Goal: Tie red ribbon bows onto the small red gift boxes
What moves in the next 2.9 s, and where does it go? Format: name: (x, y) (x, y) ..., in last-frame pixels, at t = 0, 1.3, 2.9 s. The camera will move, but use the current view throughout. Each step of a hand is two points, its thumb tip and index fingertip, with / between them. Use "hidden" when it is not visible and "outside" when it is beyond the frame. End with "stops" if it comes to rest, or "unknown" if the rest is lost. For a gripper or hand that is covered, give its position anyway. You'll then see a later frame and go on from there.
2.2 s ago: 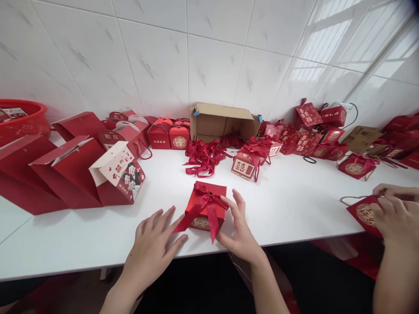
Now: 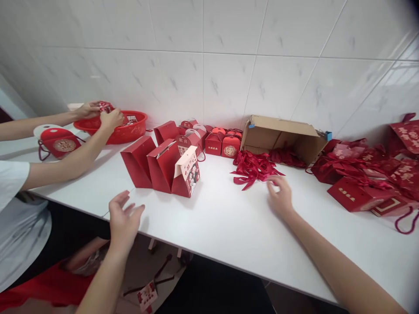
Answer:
bunch of three red paper gift bags: (162, 167) (212, 182) (398, 225)
left hand: (141, 198)/(128, 190) (187, 177)/(191, 177) (276, 210)/(273, 206)
right hand: (269, 184)/(267, 182) (236, 208)/(235, 185) unknown

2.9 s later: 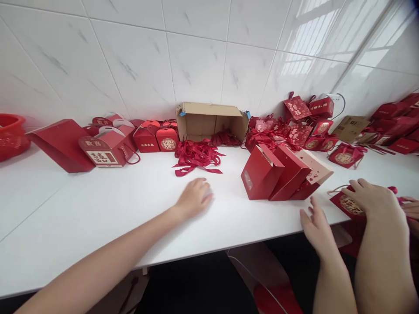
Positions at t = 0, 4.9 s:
left hand: (213, 194)/(212, 190) outside

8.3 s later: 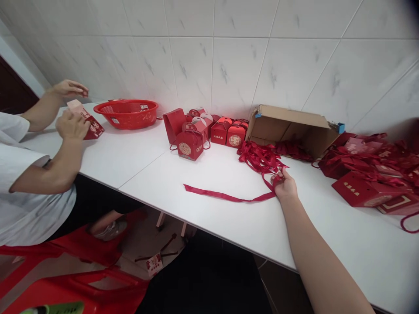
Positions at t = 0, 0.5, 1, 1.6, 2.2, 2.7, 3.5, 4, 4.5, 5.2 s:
long red ribbon: (241, 200) (240, 200) (236, 199) (236, 199) (235, 196) (235, 196) (243, 198) (254, 168) (285, 164) (249, 178)
red gift box with cord handle: (190, 145) (190, 145) (190, 145) (218, 160) (234, 174) (235, 174) (239, 176) (240, 167) (234, 172) (234, 174)
right hand: (282, 165)/(282, 169) (283, 165)/(282, 168) (283, 165)/(284, 168) (280, 160)/(281, 163) (260, 159)/(265, 171) (250, 164)/(260, 177) (250, 160)/(256, 176) (270, 125)/(265, 131) (330, 103)/(316, 113) (233, 158)/(244, 161)

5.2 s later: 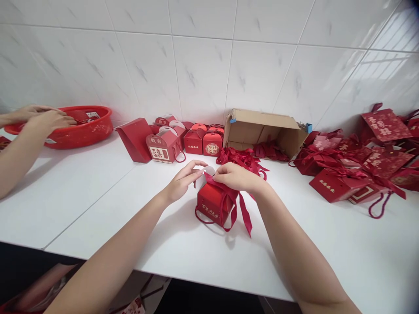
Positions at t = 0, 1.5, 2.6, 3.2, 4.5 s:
long red ribbon: (234, 202) (232, 182) (231, 208) (232, 184) (235, 189)
red gift box with cord handle: (216, 201) (217, 203) (218, 226) (216, 194) (217, 196)
left hand: (204, 171)/(208, 166) (194, 163)/(194, 168) (198, 202)/(183, 207) (193, 176)/(182, 182) (201, 188)/(192, 197)
right hand: (213, 180)/(225, 183) (237, 170)/(254, 184) (246, 222)/(254, 214) (242, 198)/(255, 198) (245, 194)/(255, 205)

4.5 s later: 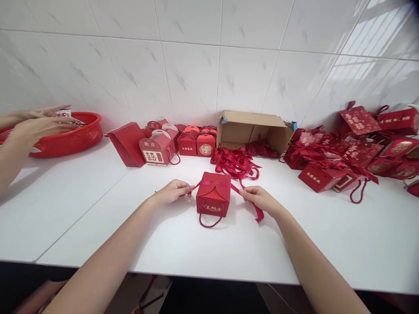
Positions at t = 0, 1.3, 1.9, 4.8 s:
long red ribbon: (230, 187) (229, 185) (228, 188) (240, 189)
red gift box with cord handle: (213, 194) (219, 196) (220, 198) (224, 203)
left hand: (198, 187)/(189, 197) (193, 183)/(181, 192) (200, 192)/(186, 200) (192, 201)/(191, 198)
right hand: (240, 190)/(250, 200) (259, 185)/(261, 196) (241, 202)/(245, 214) (256, 209)/(251, 200)

